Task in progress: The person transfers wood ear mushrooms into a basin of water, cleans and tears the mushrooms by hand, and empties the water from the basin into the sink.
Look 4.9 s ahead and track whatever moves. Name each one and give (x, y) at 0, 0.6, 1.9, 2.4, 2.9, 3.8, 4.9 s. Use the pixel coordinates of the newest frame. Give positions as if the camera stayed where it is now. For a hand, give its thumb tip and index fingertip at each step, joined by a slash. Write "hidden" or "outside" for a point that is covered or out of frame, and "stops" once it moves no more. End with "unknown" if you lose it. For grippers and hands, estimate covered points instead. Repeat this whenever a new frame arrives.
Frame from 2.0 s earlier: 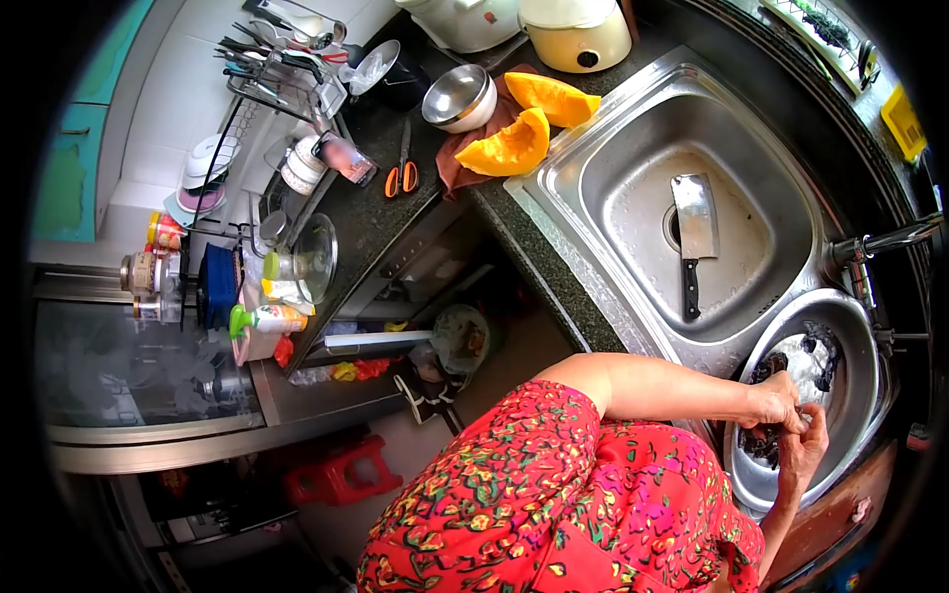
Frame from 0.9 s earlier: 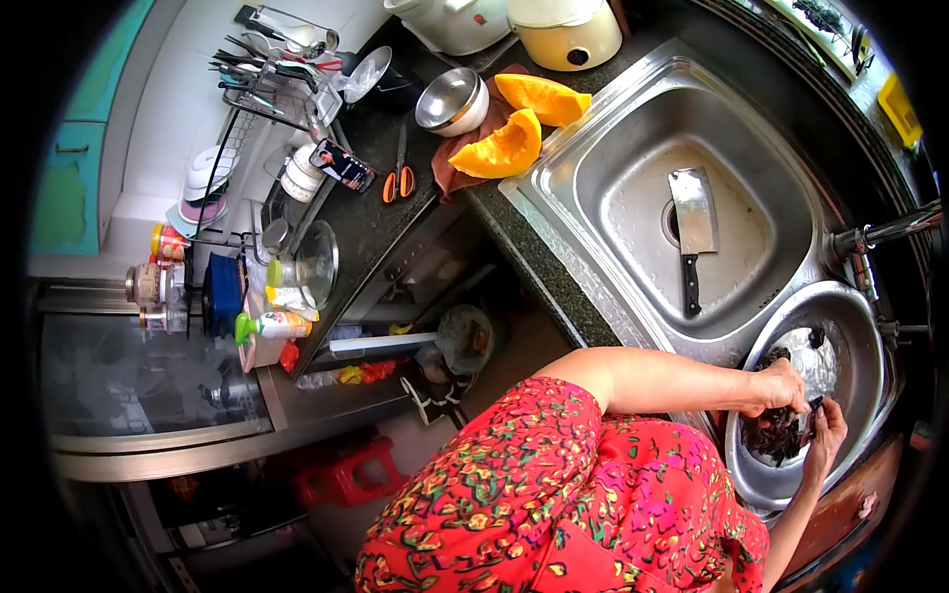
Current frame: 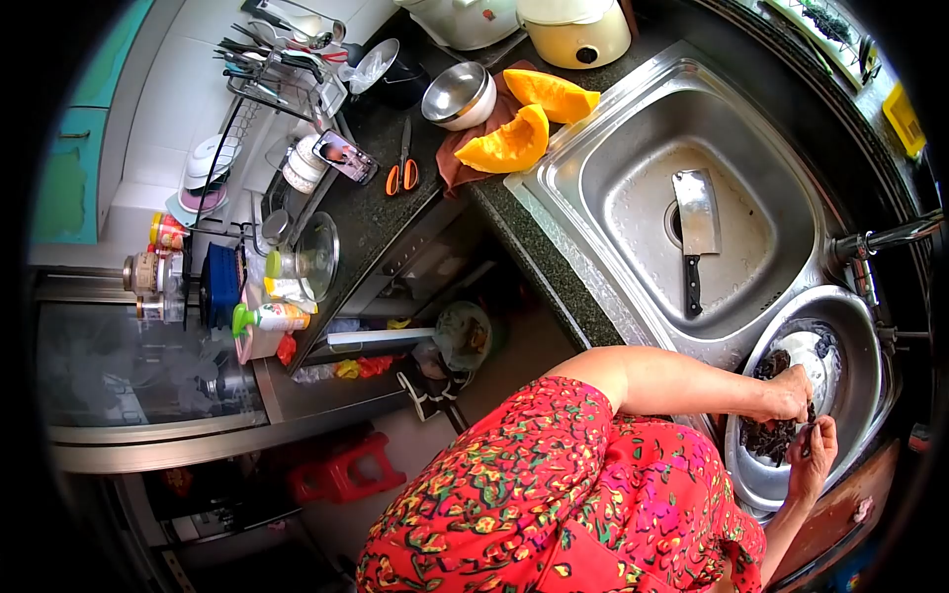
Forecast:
bunch of dark wood ear mushrooms: (774, 430) (775, 422) (772, 425) (775, 405) (778, 421) (780, 405) (778, 407)
left hand: (797, 421)/(796, 416) (794, 418)/(795, 411) (793, 420)/(798, 413) (803, 401)/(798, 402) (803, 410)/(797, 416) (808, 399)/(802, 402) (799, 405)/(800, 404)
right hand: (820, 423)/(817, 421) (823, 410)/(837, 398) (827, 415)/(821, 418) (825, 408)/(820, 410) (798, 420)/(814, 400) (825, 405)/(820, 405) (816, 403)/(815, 402)

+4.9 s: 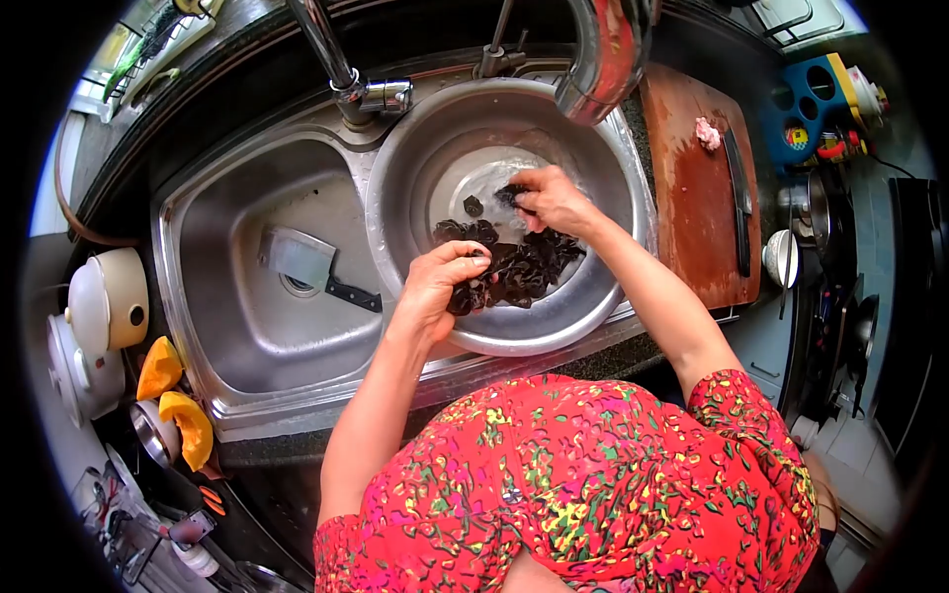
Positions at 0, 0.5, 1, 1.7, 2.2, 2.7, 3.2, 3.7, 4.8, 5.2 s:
bunch of dark wood ear mushrooms: (469, 294) (474, 288) (474, 292) (473, 289) (468, 289) (479, 303) (485, 297) (492, 293) (467, 302) (464, 311)
left hand: (481, 260)/(485, 253) (489, 242)/(487, 249) (492, 253)/(493, 257) (480, 247)/(475, 248) (477, 245)/(483, 240) (488, 274)/(478, 261) (499, 270)/(491, 256) (499, 254)/(487, 256) (469, 274)/(463, 269) (466, 288)/(471, 268)
right hand: (522, 197)/(522, 196) (497, 246)/(506, 257) (499, 255)/(495, 256) (496, 209)/(494, 211) (495, 244)/(484, 234) (477, 183)/(459, 156) (511, 185)/(508, 181) (494, 227)/(505, 237) (500, 250)/(492, 230) (513, 223)/(507, 214)

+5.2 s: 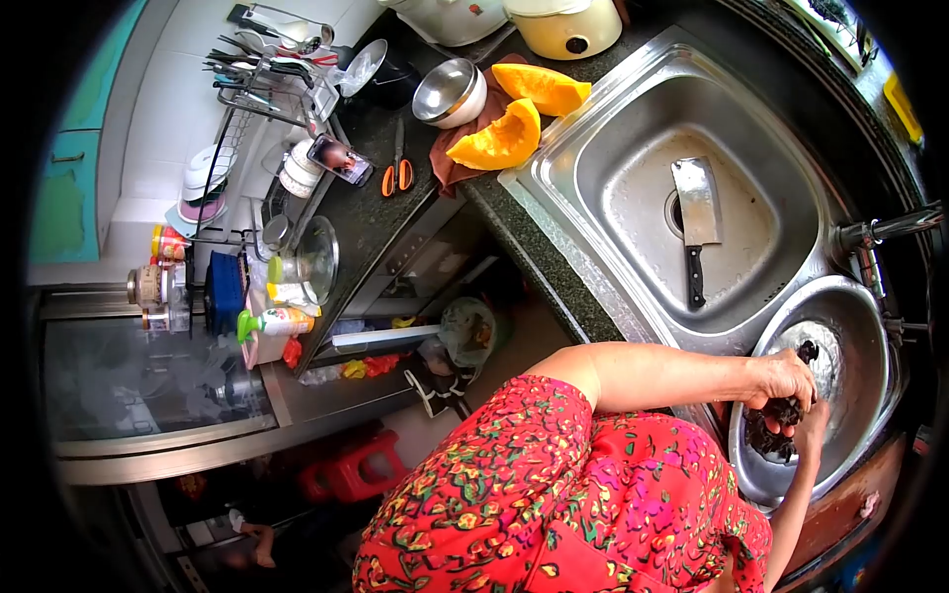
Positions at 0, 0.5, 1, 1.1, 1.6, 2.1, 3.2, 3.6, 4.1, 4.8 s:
left hand: (806, 408)/(811, 402) (802, 418)/(811, 407) (798, 416)/(810, 406) (802, 418)/(809, 408) (806, 406)/(804, 405) (799, 424)/(800, 422) (796, 420)/(794, 412) (801, 412)/(804, 406) (800, 402)/(799, 399) (800, 414)/(806, 410)
right hand: (803, 398)/(805, 390) (822, 388)/(827, 382) (835, 389)/(827, 400) (833, 394)/(826, 401) (828, 404)/(818, 406) (823, 403)/(811, 421) (816, 398)/(810, 399) (813, 408)/(809, 407) (840, 390)/(842, 391) (829, 402)/(828, 392)

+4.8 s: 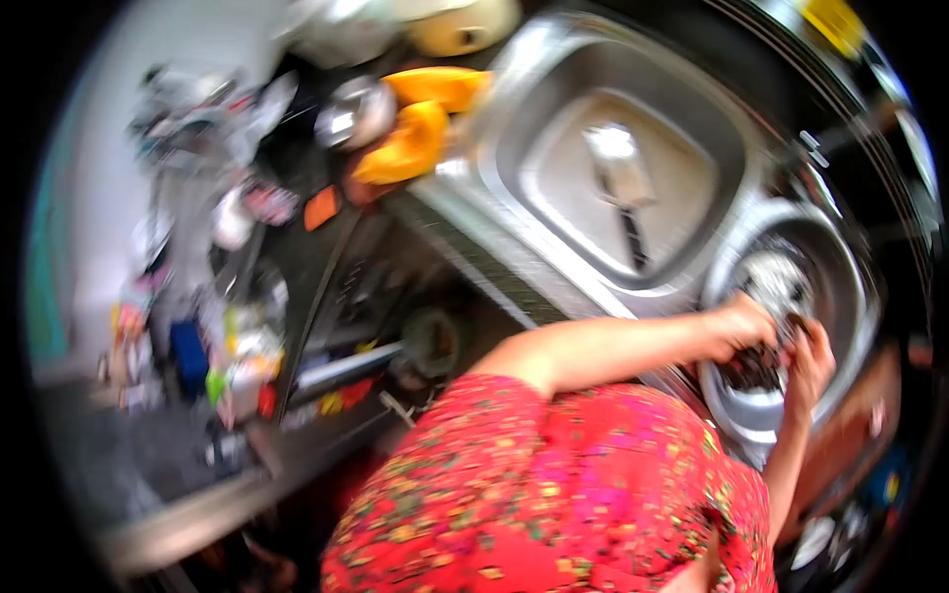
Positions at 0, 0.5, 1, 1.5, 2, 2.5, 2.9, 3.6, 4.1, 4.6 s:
bunch of dark wood ear mushrooms: (752, 357) (746, 360) (751, 344) (744, 352) (741, 363) (738, 360) (744, 349) (786, 328) (777, 318) (767, 308)
left hand: (771, 349)/(777, 343) (775, 354)/(776, 353) (776, 327)/(770, 332) (766, 335)/(759, 338) (768, 349)/(759, 356) (762, 344)/(754, 351) (770, 329)/(765, 333) (799, 291)/(808, 304) (797, 313)/(799, 310) (783, 299)/(789, 284)
right hand: (802, 329)/(799, 319) (775, 359)/(778, 348) (792, 310)/(799, 302) (785, 267)/(790, 268) (778, 287)/(780, 283) (803, 291)/(800, 294) (845, 313)/(821, 304) (813, 321)/(820, 312) (795, 311)/(830, 302) (797, 333)/(806, 318)

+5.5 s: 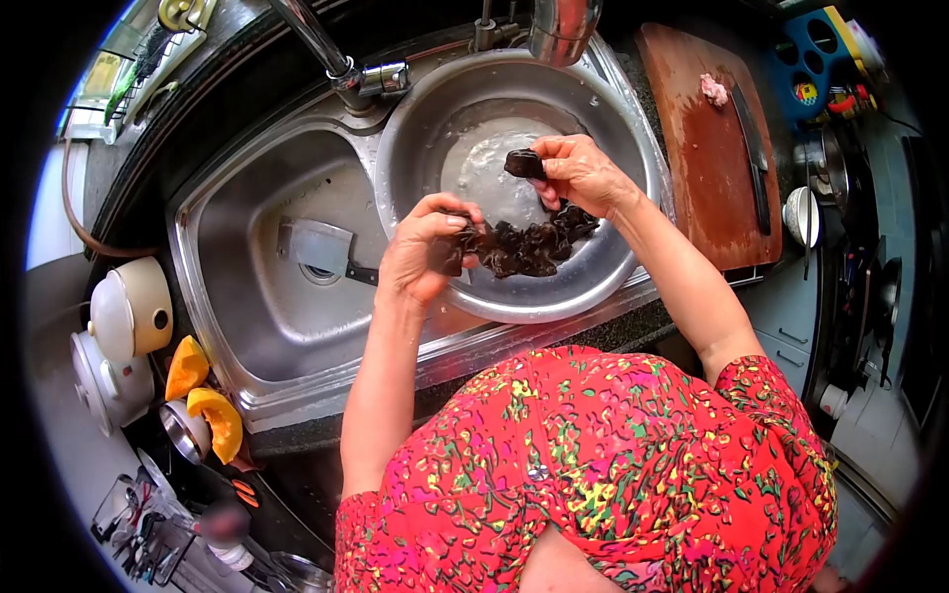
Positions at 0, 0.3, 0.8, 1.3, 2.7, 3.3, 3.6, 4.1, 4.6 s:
bunch of dark wood ear mushrooms: (452, 246) (484, 249) (486, 245) (495, 250) (457, 239) (469, 249) (472, 264) (476, 239) (469, 243)
left hand: (456, 221)/(457, 205) (495, 201)/(496, 209) (498, 210)/(501, 212) (492, 213)/(499, 216) (450, 209)/(453, 202) (468, 218)/(478, 204) (471, 226)/(472, 219) (467, 198)/(471, 213) (446, 187)/(461, 190)
right hand: (530, 164)/(530, 169) (519, 188)/(523, 197) (520, 197)/(512, 193) (500, 207)/(503, 206) (537, 159)/(542, 141) (531, 122)/(498, 161) (491, 179)/(487, 179) (490, 140)/(500, 154) (450, 197)/(435, 188)

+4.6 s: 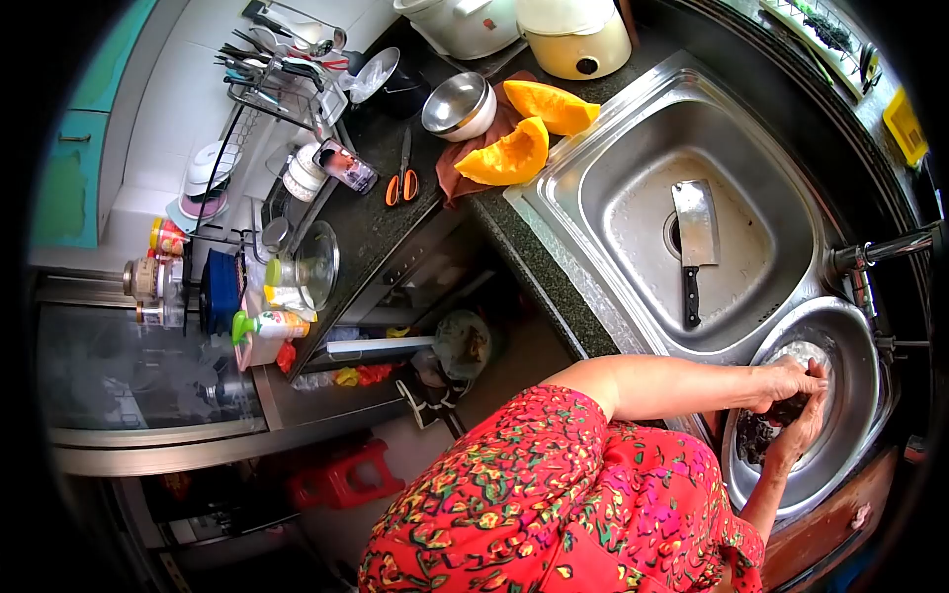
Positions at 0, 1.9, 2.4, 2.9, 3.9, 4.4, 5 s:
bunch of dark wood ear mushrooms: (787, 406) (784, 417) (778, 420) (774, 425) (779, 425) (781, 417) (780, 414)
left hand: (824, 381)/(819, 389) (808, 406)/(806, 400) (805, 414)/(804, 409) (801, 421)/(799, 417) (801, 413)/(800, 412) (813, 401)/(811, 401) (800, 402)/(799, 399)
right hand: (824, 390)/(815, 366) (797, 410)/(803, 394) (824, 413)/(813, 420) (816, 408)/(809, 404) (824, 395)/(806, 387) (822, 401)/(815, 372) (770, 415)/(782, 399)

